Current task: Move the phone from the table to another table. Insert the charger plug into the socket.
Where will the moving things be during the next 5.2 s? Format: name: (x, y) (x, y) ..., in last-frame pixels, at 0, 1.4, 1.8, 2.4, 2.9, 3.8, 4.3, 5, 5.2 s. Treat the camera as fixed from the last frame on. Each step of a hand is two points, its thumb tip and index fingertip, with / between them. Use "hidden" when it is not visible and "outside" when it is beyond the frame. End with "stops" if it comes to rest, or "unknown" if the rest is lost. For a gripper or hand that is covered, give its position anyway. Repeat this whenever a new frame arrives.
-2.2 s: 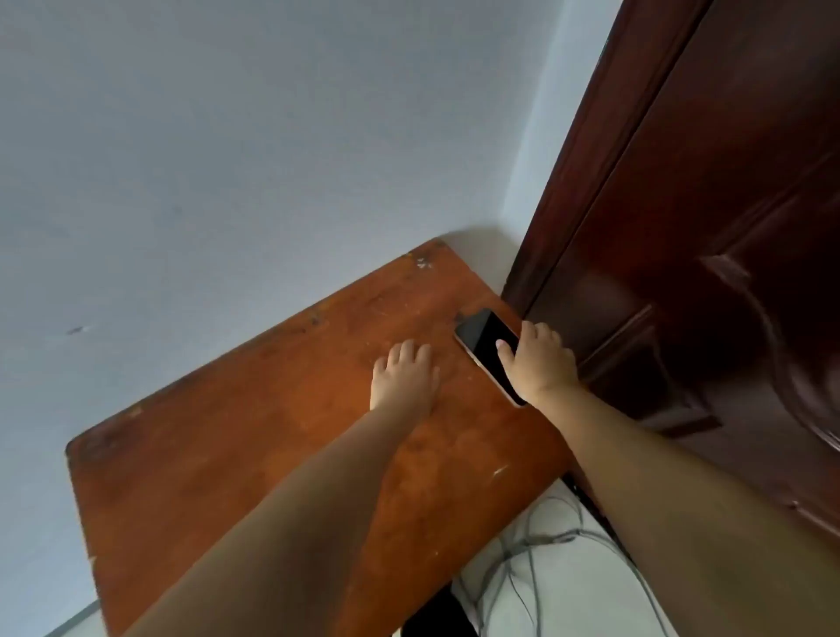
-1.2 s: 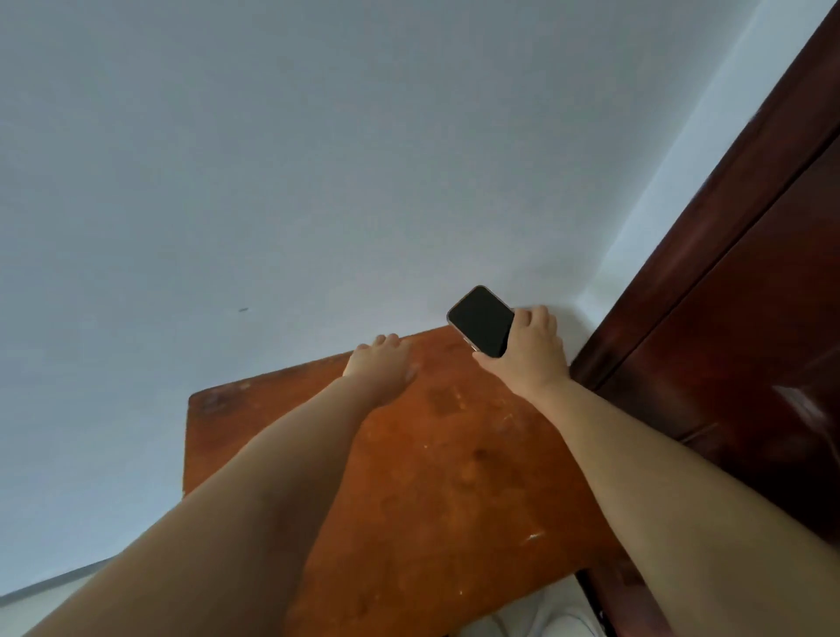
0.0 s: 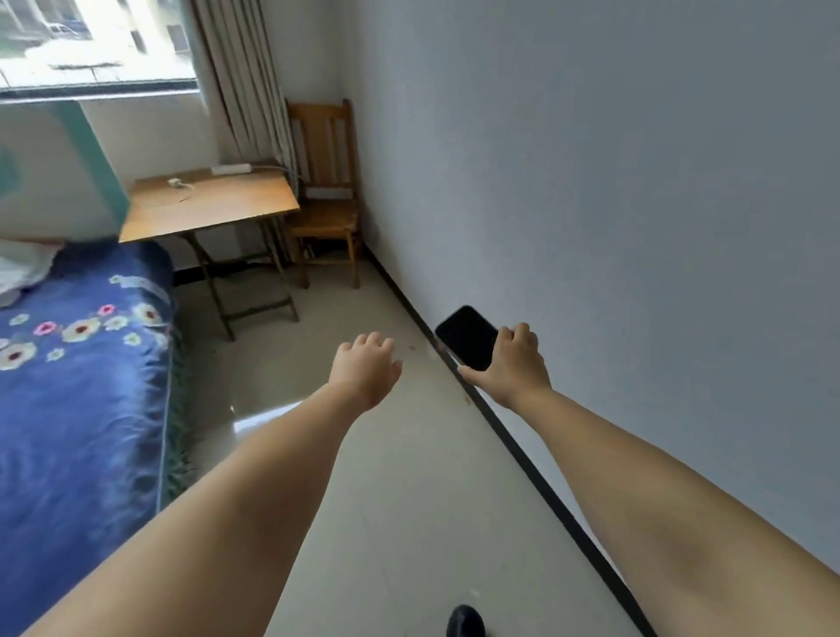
smartphone: (478, 345) (246, 156) (240, 133) (239, 142) (250, 174) stops
white charger plug: (175, 183) (175, 183) (175, 183) (175, 183) (175, 183) (175, 183) (178, 184) (238, 157) (231, 159)
white charging cable: hidden (174, 197) (174, 197) (174, 197) (174, 197) (174, 197) (188, 207) (228, 174) (226, 173)
left hand: (397, 359)/(386, 349) (202, 166)/(197, 168) (202, 146)/(198, 150) (211, 153)/(209, 157) (230, 188)/(227, 186) (170, 187)/(169, 190) (146, 202)/(143, 206) (186, 173)/(187, 177) (189, 174)/(191, 178)
right hand: (459, 365)/(500, 343) (241, 168)/(259, 160) (237, 144)/(252, 137) (236, 152)/(253, 150) (248, 184)/(263, 181) (196, 173)/(200, 174) (175, 186)/(183, 185) (239, 161)/(242, 158) (231, 163)/(234, 162)

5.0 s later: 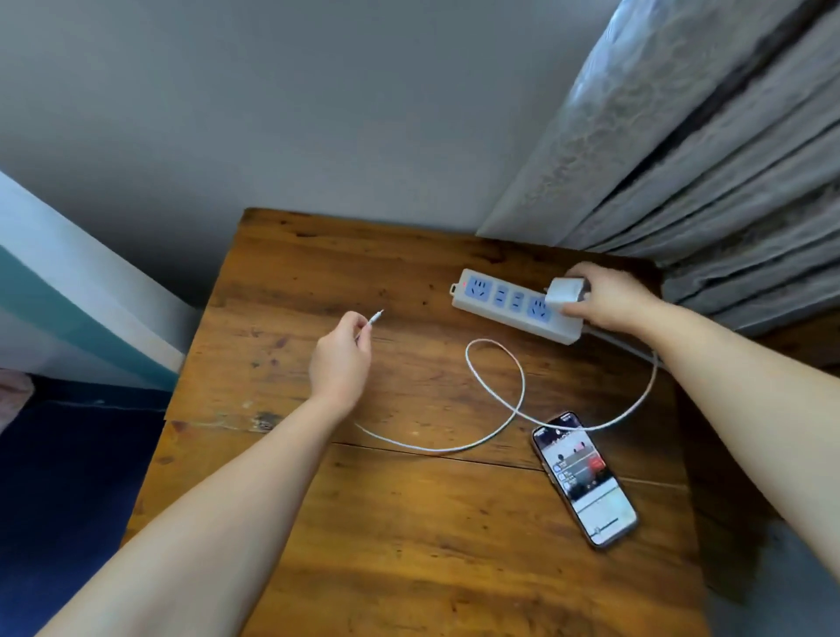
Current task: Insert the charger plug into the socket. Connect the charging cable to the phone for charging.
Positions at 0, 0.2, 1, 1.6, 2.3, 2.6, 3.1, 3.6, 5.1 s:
smartphone: (584, 479) (584, 479) (584, 479) (584, 479) (584, 479) (584, 479) (572, 472) (482, 403) (311, 358)
white charger plug: (564, 293) (534, 291) hidden hidden (527, 288) stops
white charging cable: (505, 420) (497, 389) (492, 393) (490, 393) (502, 431) (548, 482) (551, 386) (523, 324) (547, 436)
left hand: (366, 322)/(367, 327) (376, 328)/(377, 333) (389, 340)/(389, 344) (392, 329)/(398, 344) (533, 478)/(531, 492) (526, 501)/(550, 505) (530, 470)/(548, 447) (462, 361)/(494, 381) (273, 336)/(339, 315)
right hand: (558, 309)/(567, 277) (526, 305)/(533, 278) (516, 305)/(529, 287) (465, 279)/(465, 268) (576, 400)/(573, 407) (623, 407)/(602, 417) (603, 410)/(586, 425) (547, 369)/(529, 380) (351, 416)/(334, 430)

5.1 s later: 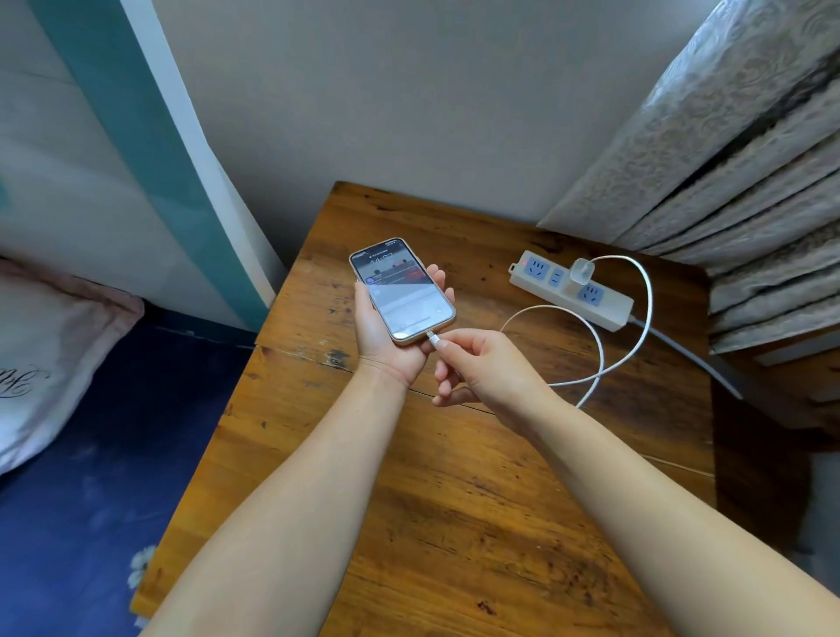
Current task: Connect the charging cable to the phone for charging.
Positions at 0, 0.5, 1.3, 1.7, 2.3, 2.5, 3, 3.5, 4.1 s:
smartphone: (402, 290) (411, 277) (416, 291) (419, 291) (428, 283) (429, 281) (437, 286) (411, 308) (371, 328)
white charging cable: (597, 368) (596, 375) (600, 377) (600, 377) (601, 376) (603, 378) (585, 391) stops
left hand: (370, 272)/(423, 264) (378, 254)/(428, 254) (385, 264)/(435, 267) (386, 268)/(437, 270) (396, 260)/(454, 268) (395, 259)/(452, 261) (376, 241)/(409, 231) (361, 262)/(381, 245) (328, 282)/(345, 290)
right hand: (431, 338)/(414, 350) (438, 340)/(416, 350) (441, 346)/(424, 358) (442, 347)/(425, 360) (447, 336)/(430, 348) (461, 328)/(438, 342) (482, 343)/(461, 325) (455, 360)/(439, 341) (411, 356)/(399, 349)

